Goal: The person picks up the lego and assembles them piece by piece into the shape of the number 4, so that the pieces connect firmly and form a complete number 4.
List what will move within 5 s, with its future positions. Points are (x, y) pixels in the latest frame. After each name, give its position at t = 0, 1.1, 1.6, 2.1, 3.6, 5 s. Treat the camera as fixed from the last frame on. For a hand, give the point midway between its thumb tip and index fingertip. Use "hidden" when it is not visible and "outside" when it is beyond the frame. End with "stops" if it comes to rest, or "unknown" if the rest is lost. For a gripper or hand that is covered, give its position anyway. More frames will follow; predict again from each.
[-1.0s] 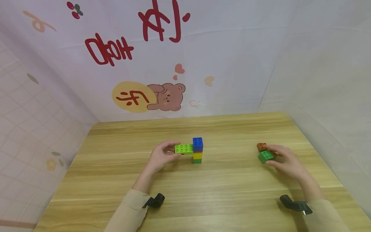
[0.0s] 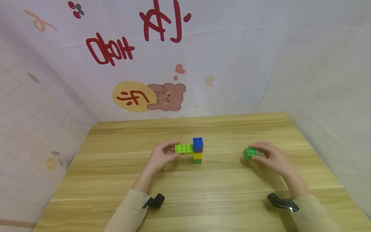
green square lego brick: (250, 153) (210, 135) (189, 138) (183, 142) stops
right hand: (252, 153) (211, 135) (189, 139) (181, 143) (182, 145) (185, 142)

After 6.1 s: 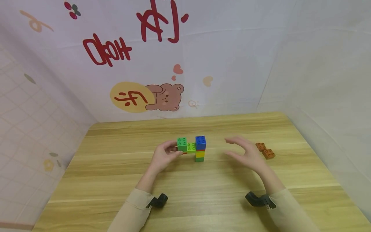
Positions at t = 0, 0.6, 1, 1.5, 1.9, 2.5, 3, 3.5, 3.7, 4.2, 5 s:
brown square lego brick: (268, 154) (268, 154) (268, 154) (268, 154) (268, 154) (269, 153) (270, 154) (260, 149) (254, 148) (236, 146) (216, 139)
right hand: (227, 147) (257, 156) (271, 157) (275, 155) (272, 154) (271, 154) (272, 154) (262, 151) (256, 150) (238, 146) (217, 139)

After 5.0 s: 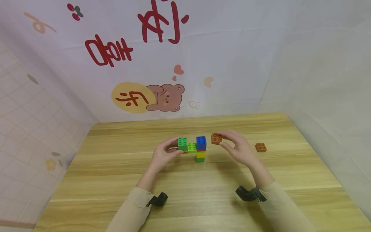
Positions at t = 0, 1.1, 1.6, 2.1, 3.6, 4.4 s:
brown square lego brick: (216, 139) (202, 137) stops
right hand: (218, 139) (202, 138) (202, 138) (202, 138) (203, 138) (219, 143)

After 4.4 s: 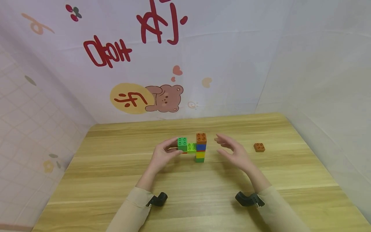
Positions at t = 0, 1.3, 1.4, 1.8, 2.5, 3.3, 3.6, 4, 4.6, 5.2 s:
brown square lego brick: (259, 148) (259, 148) (259, 148) (259, 148) (260, 148) (259, 149) (253, 150) (238, 143) (216, 135) (190, 137)
right hand: (218, 143) (261, 145) (261, 145) (261, 146) (261, 147) (260, 149) (255, 150) (240, 144) (217, 136) (189, 139)

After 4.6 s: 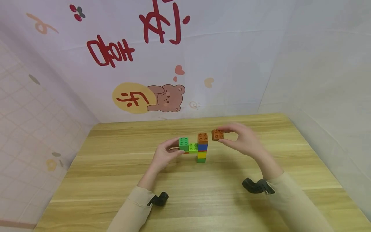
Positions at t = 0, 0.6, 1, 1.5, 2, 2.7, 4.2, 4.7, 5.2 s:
brown square lego brick: (217, 135) (191, 137) (185, 138) stops
right hand: (219, 136) (191, 138) (184, 140) (183, 141) (183, 141) (185, 141) (203, 139) (207, 143) (208, 145)

